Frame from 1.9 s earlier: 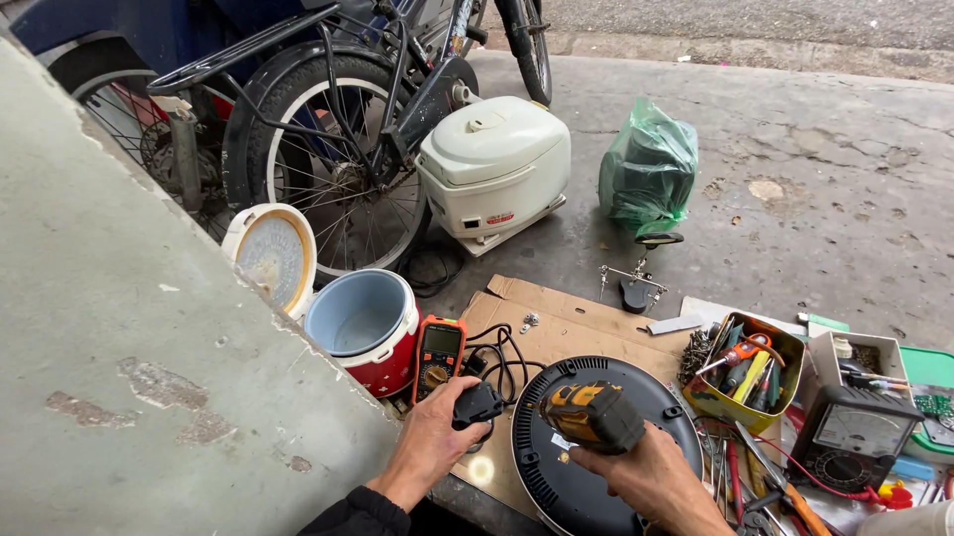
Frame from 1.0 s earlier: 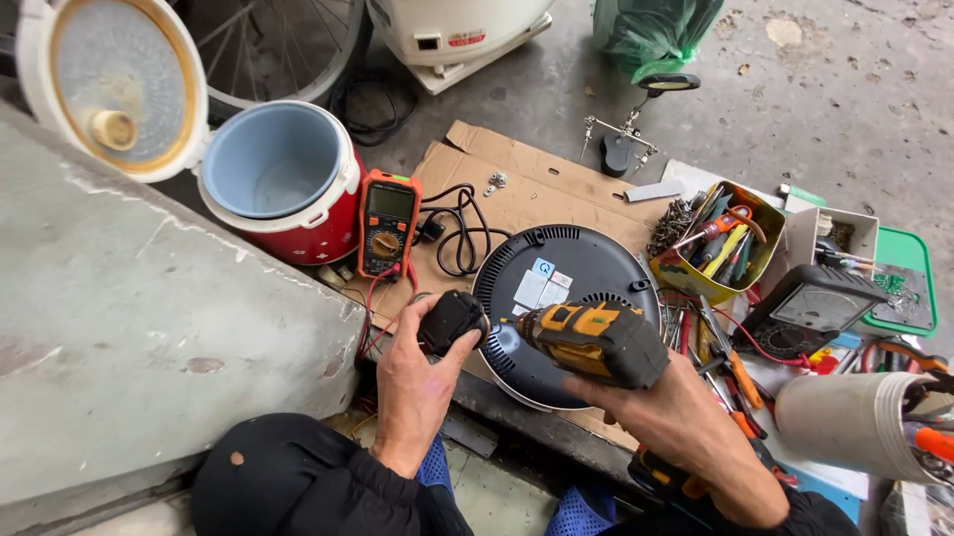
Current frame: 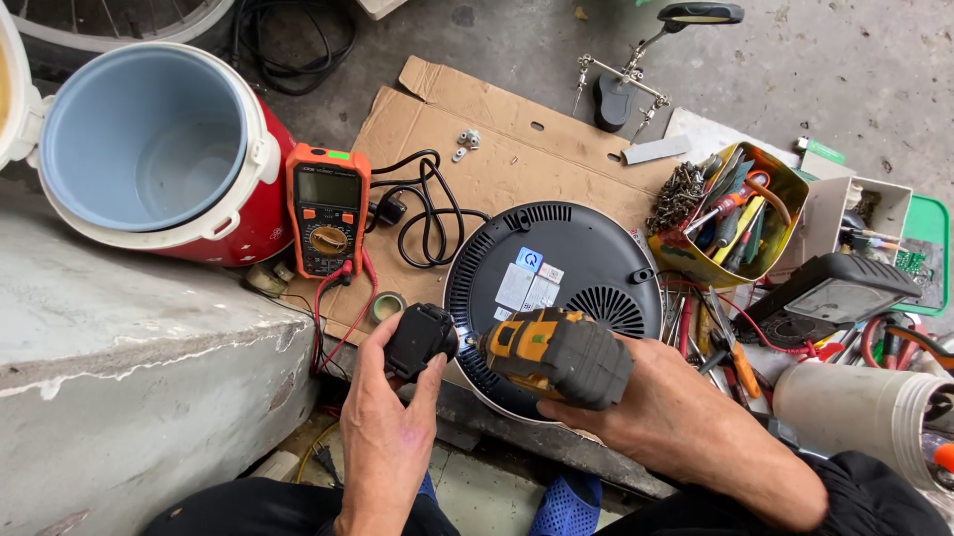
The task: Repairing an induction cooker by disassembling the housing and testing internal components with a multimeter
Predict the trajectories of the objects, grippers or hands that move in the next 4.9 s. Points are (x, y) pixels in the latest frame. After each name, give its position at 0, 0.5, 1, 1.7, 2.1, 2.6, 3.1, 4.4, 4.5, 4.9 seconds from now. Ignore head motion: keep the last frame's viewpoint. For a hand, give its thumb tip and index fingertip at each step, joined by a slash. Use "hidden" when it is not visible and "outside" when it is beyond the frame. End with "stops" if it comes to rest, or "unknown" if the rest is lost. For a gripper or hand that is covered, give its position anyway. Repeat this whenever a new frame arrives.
yellow and black cordless drill: (562, 359) (521, 347) (509, 327) (517, 329) (523, 326) (513, 321) (505, 333) (534, 359) (533, 357) (524, 352)
small black headlamp: (420, 341) (414, 336) (413, 349) (419, 350) (424, 351) (426, 353) (464, 437) (414, 363) stops
left hand: (440, 368)/(398, 321) (434, 363)/(391, 324) (432, 378)/(391, 333) (439, 373)/(398, 332) (442, 373)/(403, 331) (445, 377)/(405, 334) (474, 465)/(447, 399) (436, 393)/(394, 342) stops
right hand: (555, 420)/(557, 380) (523, 399)/(519, 343) (534, 382)/(526, 337) (512, 379)/(539, 346) (517, 390)/(551, 374) (492, 389)/(532, 387) (492, 402)/(531, 393) (533, 415)/(525, 336) (533, 409)/(524, 332) (525, 402)/(520, 336)

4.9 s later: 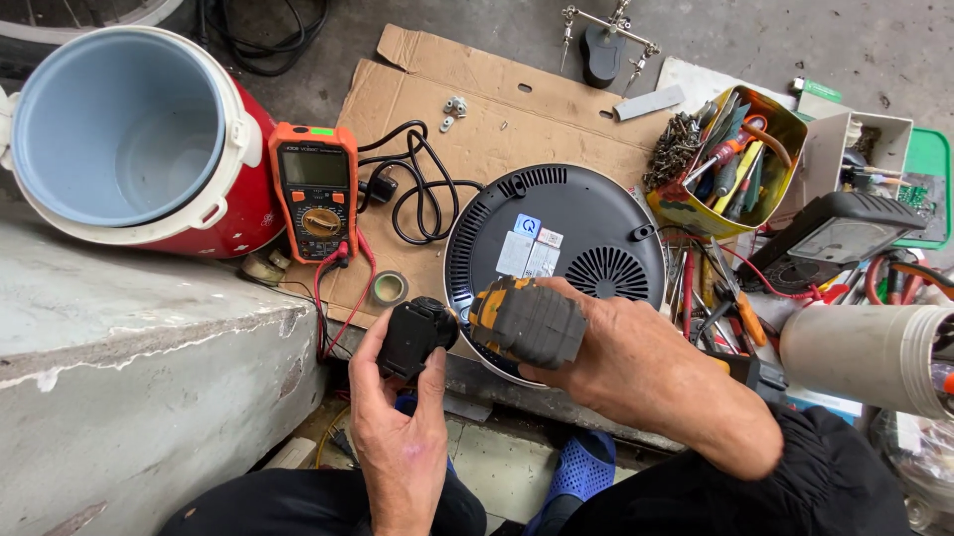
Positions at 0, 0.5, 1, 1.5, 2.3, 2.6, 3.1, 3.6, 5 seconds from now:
yellow and black cordless drill: (529, 323) (508, 337) (495, 303) (502, 302) (548, 318) (638, 325) (656, 206) (646, 157) (822, 272)
small black headlamp: (417, 337) (411, 342) (419, 375) (418, 370) (413, 357) (404, 336) (436, 214) hidden (581, 212)
small metal screw: hidden hidden hidden hidden hidden (494, 345) (509, 174) (490, 132) hidden
left hand: (443, 363)/(392, 319) (436, 370)/(388, 325) (442, 401)/(394, 356) (441, 397)/(394, 353) (436, 377)/(386, 339) (419, 347)/(377, 321) (407, 167)/(428, 186) (487, 141)/(498, 124) (602, 199)/(566, 185)
right hand: (534, 373)/(525, 307) (522, 371)/(515, 312) (524, 364)/(525, 314) (523, 371)/(524, 305) (550, 403)/(542, 323) (601, 409)/(603, 356) (596, 246)/(609, 247) (588, 179)/(596, 198) (751, 302)/(759, 317)

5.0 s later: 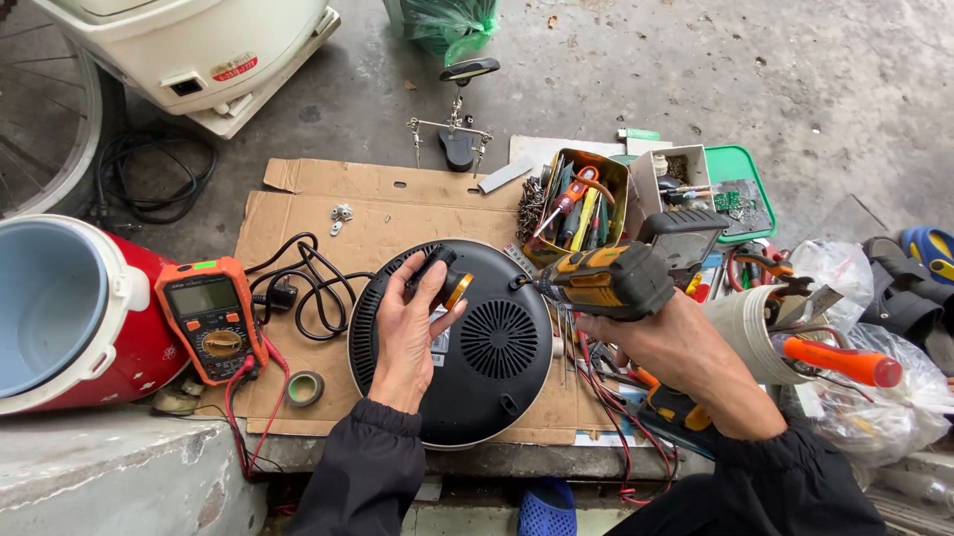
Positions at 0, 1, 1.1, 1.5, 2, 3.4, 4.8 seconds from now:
yellow and black cordless drill: (611, 283) (535, 242) (537, 241) (548, 237) (548, 234) (568, 264) (564, 257)
small black headlamp: (437, 278) (442, 271) (441, 270) (447, 269) (453, 268) (466, 249) (466, 235)
left hand: (442, 265)/(424, 257) (453, 266)/(424, 244) (453, 265)/(424, 244) (459, 266)/(430, 245) (467, 264)/(437, 244) (481, 263)/(454, 233) (485, 257)/(451, 215)
right hand: (566, 322)/(584, 331) (518, 286)/(534, 284) (520, 285)/(536, 283) (528, 284)/(543, 277) (527, 286)/(543, 278) (564, 297)/(571, 273) (564, 289)/(566, 265)

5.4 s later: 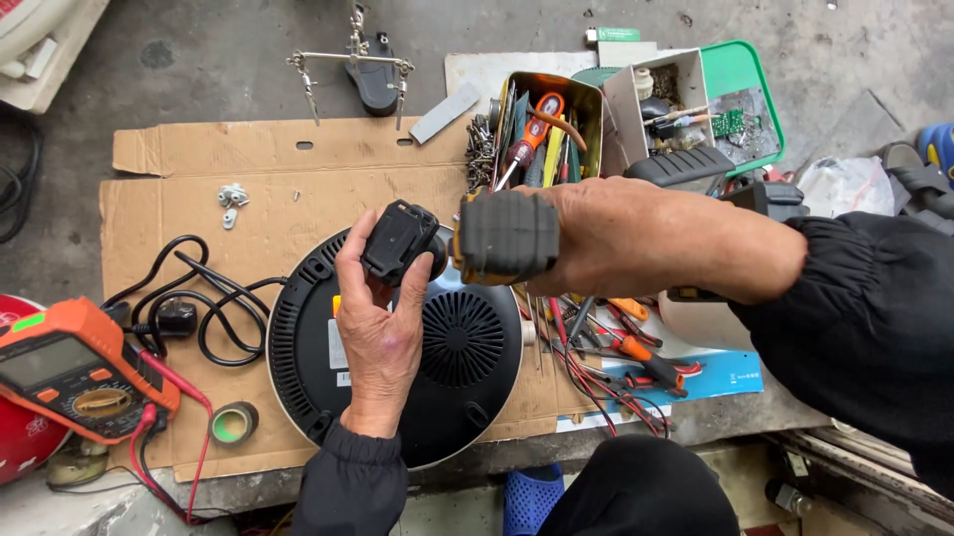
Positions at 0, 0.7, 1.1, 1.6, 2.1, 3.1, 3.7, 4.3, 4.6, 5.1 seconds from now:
yellow and black cordless drill: (507, 237) (515, 231) (514, 234) (550, 230) (629, 348) (615, 503) (624, 496) (604, 452) (648, 408) (731, 306)
small black headlamp: (402, 244) (402, 251) (400, 256) (376, 275) (371, 403) (263, 404) (233, 432) (247, 423) stops
small metal screw: hidden hidden hidden hidden (428, 358) (327, 511) (305, 499) (347, 330) hidden hidden
left hand: (431, 264)/(375, 215) (433, 268)/(370, 219) (430, 274)/(370, 223) (406, 290)/(344, 244) (363, 417)/(349, 376) (287, 406)/(224, 399) (263, 413)/(195, 404) (312, 335)/(316, 308) (256, 259)/(256, 262) (281, 175)/(288, 179)
right hand: (533, 286)/(523, 241) (508, 293)/(514, 254) (498, 303)/(504, 261) (525, 297)/(546, 262) (587, 433)/(577, 366) outside outside/(534, 528) (537, 527)/(526, 488) (578, 455)/(577, 460) (690, 347)/(669, 335)

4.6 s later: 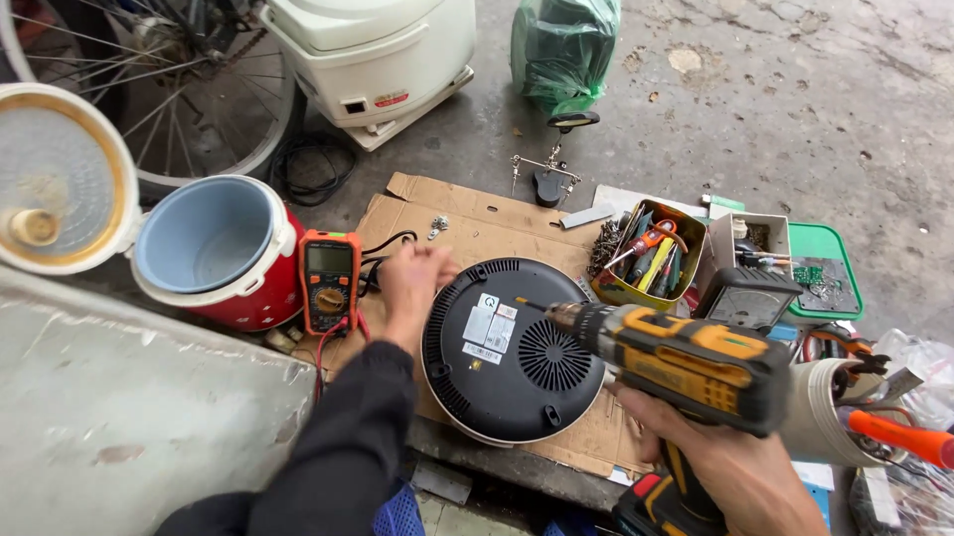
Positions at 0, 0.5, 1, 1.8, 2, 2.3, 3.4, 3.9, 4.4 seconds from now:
yellow and black cordless drill: (689, 372) (788, 402) (862, 408) outside outside outside outside hidden hidden
left hand: (446, 254)/(444, 256) (449, 236)/(451, 240) (467, 244)/(468, 249) (437, 312)/(429, 289) (447, 386)/(427, 359) (444, 386)/(417, 365) (463, 402)/(457, 370) (455, 390)/(431, 365) (446, 367)/(431, 341)
right hand: (633, 396)/(631, 411) (747, 430)/(729, 421) unknown

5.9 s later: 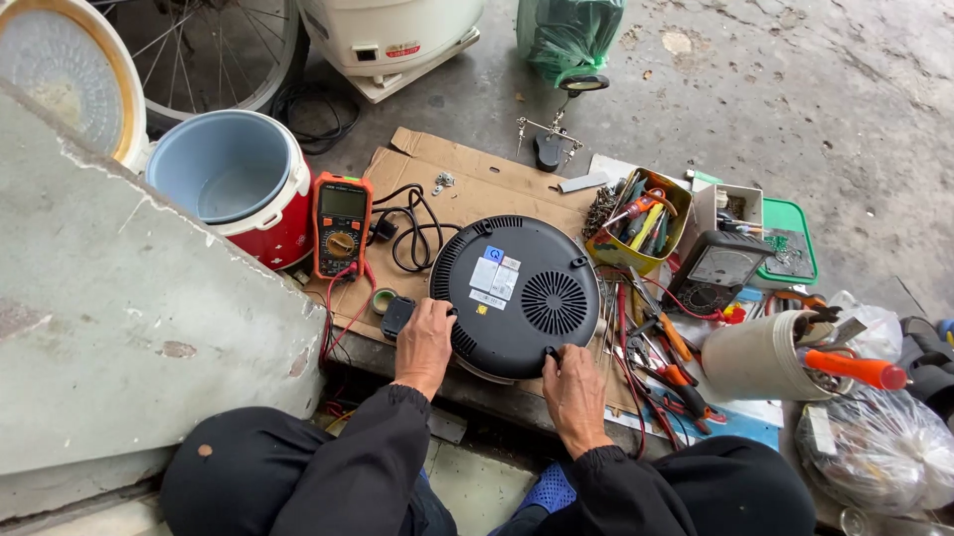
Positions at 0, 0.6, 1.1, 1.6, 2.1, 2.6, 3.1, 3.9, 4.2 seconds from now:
round black induction cooker: (514, 296) (514, 296) (514, 296) (514, 296) (515, 297) (523, 289) (550, 283) (521, 299) (524, 297)
left hand: (453, 318)/(447, 311) (453, 321)/(449, 309) (474, 245)/(465, 225) (488, 242)/(484, 224) (499, 229)/(475, 228) (491, 213)/(473, 227) (486, 204)/(482, 224) (539, 249)/(536, 220) (546, 221)/(538, 203)
right hand: (549, 361)/(560, 356) (547, 364)/(558, 359) (548, 371)/(560, 363) (544, 366)/(555, 360) (570, 344)/(560, 342) (593, 322)/(585, 327) (588, 312)/(617, 294) (518, 354)/(558, 313) (528, 308)/(556, 277)

